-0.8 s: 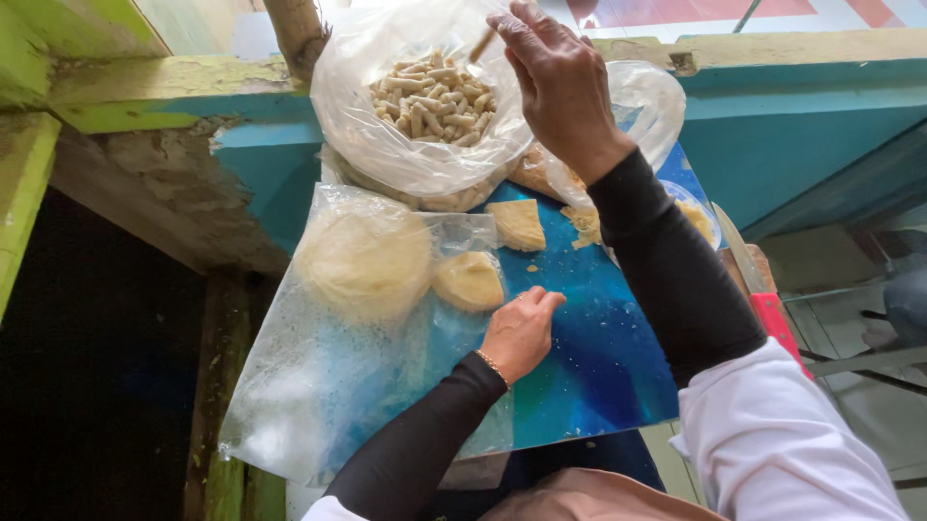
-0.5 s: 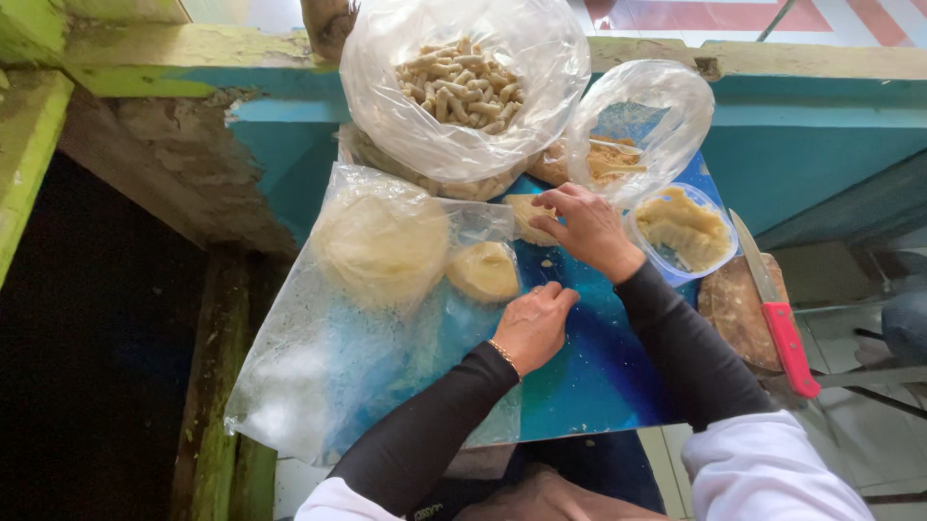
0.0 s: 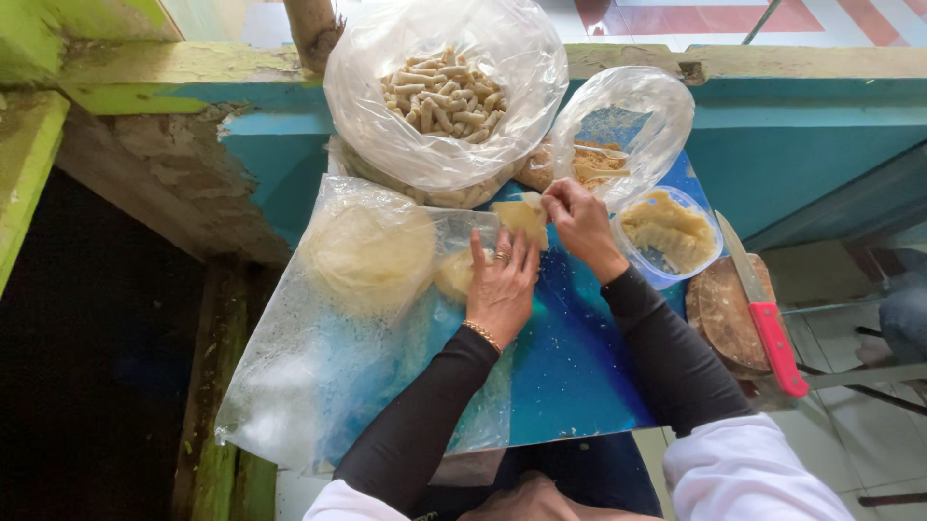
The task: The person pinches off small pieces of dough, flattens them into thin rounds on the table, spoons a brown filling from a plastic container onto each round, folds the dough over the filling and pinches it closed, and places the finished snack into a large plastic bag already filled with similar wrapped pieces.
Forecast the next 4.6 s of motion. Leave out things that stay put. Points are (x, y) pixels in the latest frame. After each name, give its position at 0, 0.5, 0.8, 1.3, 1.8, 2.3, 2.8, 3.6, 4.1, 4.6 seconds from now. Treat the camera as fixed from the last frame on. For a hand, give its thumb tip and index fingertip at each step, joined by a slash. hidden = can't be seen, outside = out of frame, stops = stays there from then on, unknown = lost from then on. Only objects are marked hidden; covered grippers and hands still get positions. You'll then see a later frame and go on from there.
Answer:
thin triangular dough wrapper: (521, 220) (570, 331) (584, 344) stops
small white plastic spoon: (598, 149) (598, 149) (598, 149) (598, 149) (598, 149) (598, 149) (598, 149) (586, 147) (616, 171) (600, 330)
left hand: (527, 272)/(531, 237) (535, 299)/(549, 281) (564, 356)/(566, 351) (564, 355)/(562, 350) (560, 355)/(562, 351) (560, 355)/(560, 351) (558, 357)/(560, 353) (558, 356)/(552, 356) (557, 350)/(555, 349) (571, 346)/(592, 329)
right hand: (547, 196)/(548, 196) (607, 355)/(592, 340) (610, 356)/(603, 341) (633, 297)/(661, 256) (612, 342)/(590, 317) (622, 334)/(588, 311) (627, 351)/(593, 329) (584, 171)/(586, 164) (628, 153)/(622, 155) (624, 331)/(616, 327)

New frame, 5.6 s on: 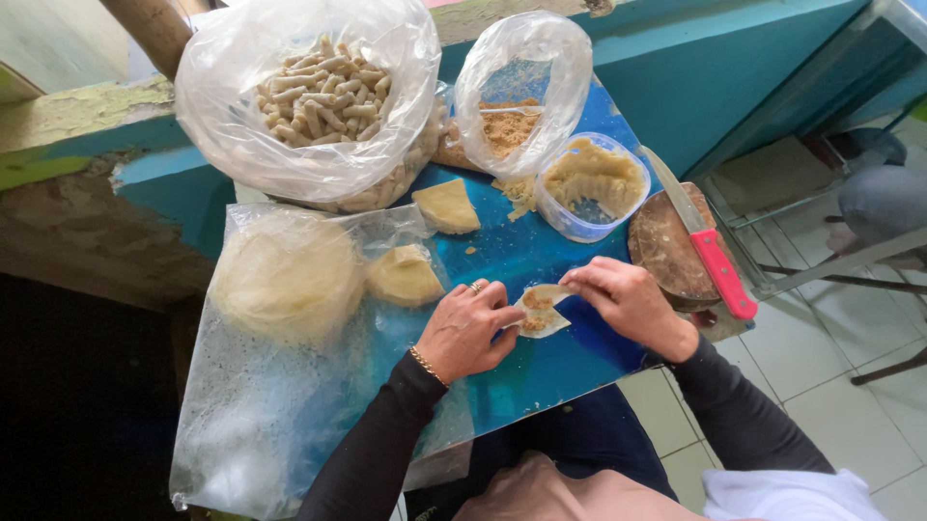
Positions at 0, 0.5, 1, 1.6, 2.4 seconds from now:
small white plastic spoon: (552, 292) (500, 107) (509, 111) stops
left hand: (513, 331)/(516, 321) (503, 326)/(492, 314) (506, 323)/(500, 321) (519, 338)/(522, 323) (522, 308)/(515, 300)
right hand: (574, 285)/(568, 279) (516, 98)/(524, 99) (560, 330)/(571, 319) (545, 339)/(545, 316) (541, 314)/(541, 305)

